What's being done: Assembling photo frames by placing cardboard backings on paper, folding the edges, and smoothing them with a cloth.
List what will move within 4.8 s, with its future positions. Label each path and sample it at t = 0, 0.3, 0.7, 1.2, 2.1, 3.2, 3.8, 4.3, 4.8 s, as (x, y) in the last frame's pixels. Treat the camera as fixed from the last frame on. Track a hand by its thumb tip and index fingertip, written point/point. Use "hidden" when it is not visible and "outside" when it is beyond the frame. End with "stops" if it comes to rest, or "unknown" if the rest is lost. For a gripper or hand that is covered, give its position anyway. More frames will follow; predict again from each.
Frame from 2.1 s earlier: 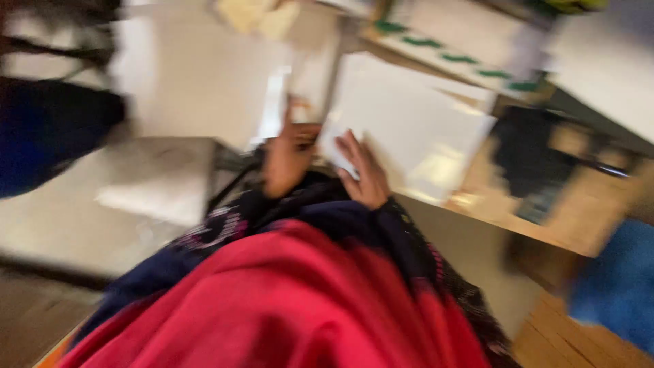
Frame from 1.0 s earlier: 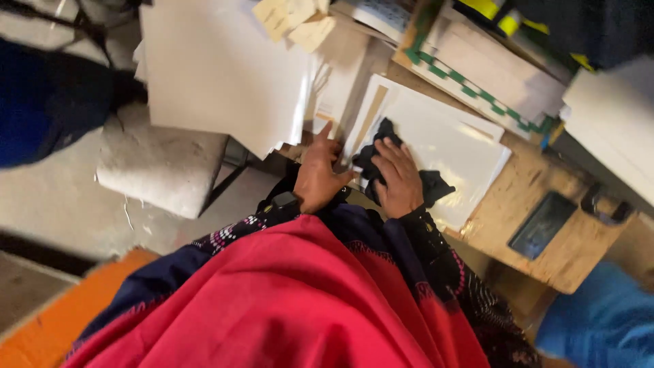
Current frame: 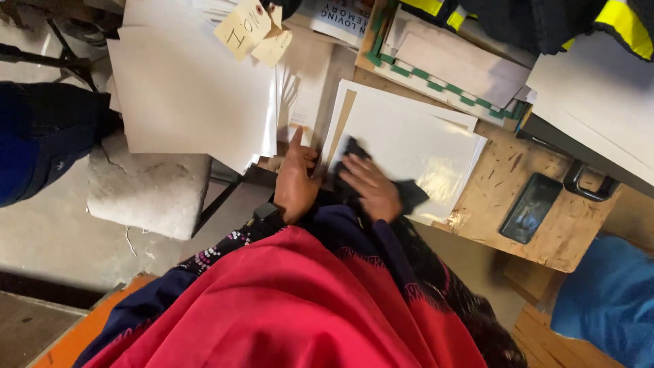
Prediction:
black cloth: (376, 184) (401, 142) (458, 164) (472, 181) (480, 200) (435, 218) (470, 234) (447, 225) (473, 173)
left hand: (319, 172)/(296, 129) (355, 150)/(367, 111) (369, 156)/(367, 113) (366, 154)/(368, 113) (365, 139)/(369, 103) (371, 140)/(368, 103) (367, 137)/(364, 100) (359, 133)/(364, 97) (358, 138)/(367, 103)
right hand: (360, 191)/(348, 165) (403, 133)/(405, 112) (445, 157)/(457, 126) (477, 177)/(499, 156) (451, 206)/(451, 183) (423, 225)/(418, 191) (443, 238)/(456, 208) (440, 232)/(455, 206) (443, 161)/(453, 134)

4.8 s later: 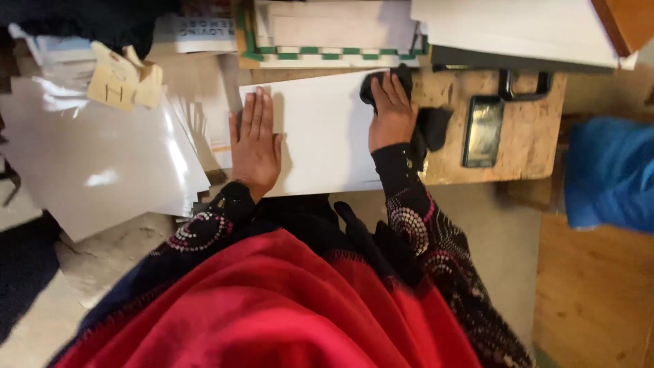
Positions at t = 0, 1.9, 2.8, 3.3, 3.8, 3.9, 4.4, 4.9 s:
black cloth: (411, 114) (294, 144) (275, 166) (326, 188) (303, 191) (295, 186) (304, 177) (408, 141)
left hand: (278, 131)/(267, 94) (264, 127)/(249, 91) (261, 124)/(221, 85) (280, 126)/(252, 93) (276, 127)/(253, 91) (275, 127)/(252, 92) (274, 130)/(255, 92) (272, 131)/(260, 92)
right hand: (379, 115)/(375, 85) (331, 173)/(296, 156) (274, 199)/(256, 183) (347, 179)/(325, 163) (309, 188)/(284, 189) (282, 201)/(266, 200) (291, 211)/(273, 199) (349, 110)/(335, 86)

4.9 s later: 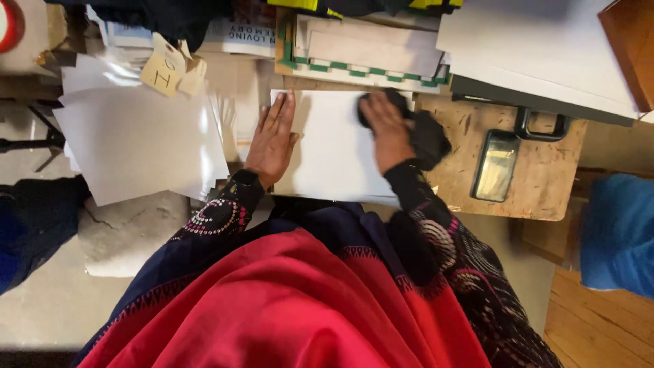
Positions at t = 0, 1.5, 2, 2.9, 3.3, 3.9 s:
black cloth: (414, 131) (503, 246) stops
white paper-covered board: (342, 145) (332, 162) (412, 159) hidden hidden hidden
stack of white-edged cardboard backings: hidden (328, 160) (280, 178) (336, 156) (351, 173) (344, 161)
left hand: (297, 134)/(293, 97) (276, 162)/(273, 158) (247, 168)/(242, 162) (271, 151)/(242, 123) (292, 180)/(269, 152) (306, 152)/(266, 117)
right hand: (370, 128)/(361, 103) (401, 151)/(414, 142) (471, 165)/(473, 149) (380, 164)/(400, 140) (381, 181)/(408, 153) (380, 153)/(423, 148)

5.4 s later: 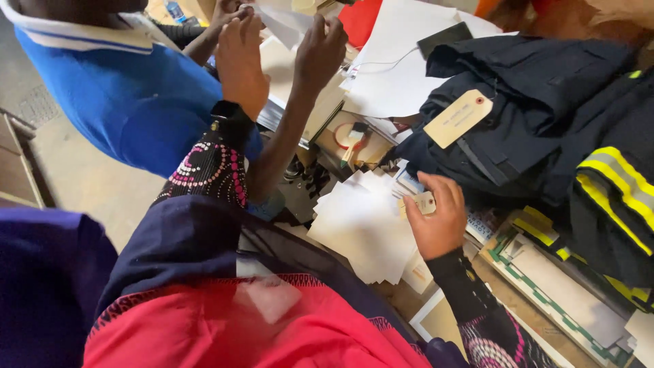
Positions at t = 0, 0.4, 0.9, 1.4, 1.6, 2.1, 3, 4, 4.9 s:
glossy white paper sheet: (286, 26) (311, 72) (328, 93) (461, 213) (525, 302) (505, 354) (511, 341) (507, 339) (502, 348)
left hand: (335, 32)/(333, 33) (356, 117)/(364, 107) (363, 141)/(376, 150) unknown
right hand: (406, 195)/(418, 176) (355, 141)/(393, 109) (364, 129)/(364, 127) (542, 264)/(555, 267) (605, 358)/(619, 363) outside outside outside outside

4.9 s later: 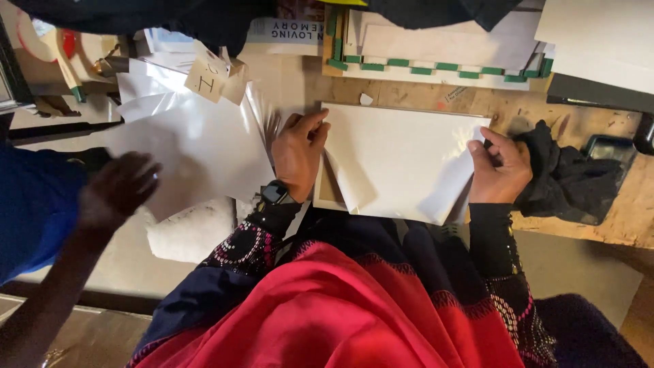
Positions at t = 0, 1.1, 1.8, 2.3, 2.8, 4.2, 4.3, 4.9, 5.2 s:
black cloth: (562, 179) (562, 179) (562, 179) (505, 178) (364, 113) (378, 141) (414, 158) (469, 169) (426, 162)
left hand: (324, 124)/(325, 111) (377, 185)/(377, 128) (324, 210)/(316, 141) (321, 210)/(299, 188) (310, 206)/(289, 188) (338, 152)/(333, 115) (348, 159)/(335, 118) (342, 158)/(320, 121) (339, 164)/(337, 129)
right hand: (470, 146)/(484, 134) (401, 151)/(451, 127) (478, 215)/(521, 198) (487, 215)/(487, 189) (320, 159)/(310, 148) (632, 231)/(638, 218) (458, 178)/(468, 148) (483, 163)/(496, 137) (444, 177)/(452, 152)

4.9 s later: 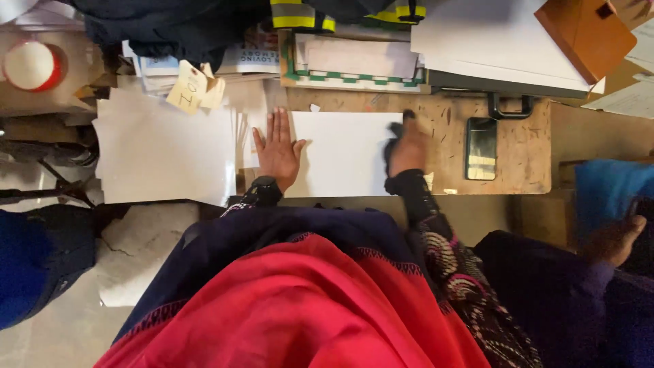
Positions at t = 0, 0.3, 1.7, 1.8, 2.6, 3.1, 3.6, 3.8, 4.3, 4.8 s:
black cloth: (399, 151) (366, 145) (394, 184) (433, 191) (385, 174) (395, 168) (400, 174) (402, 140) (427, 168) (371, 152)
left hand: (304, 136)/(285, 108) (303, 141)/(298, 112) stops
right hand: (406, 136)/(408, 116) (381, 144)/(382, 125) (396, 198)/(394, 174) (424, 199)/(423, 181) (398, 177)/(392, 163) (400, 168)/(388, 158) (404, 169)/(396, 158) (405, 138)/(397, 127) (424, 171)/(417, 155) (348, 139)/(345, 118)

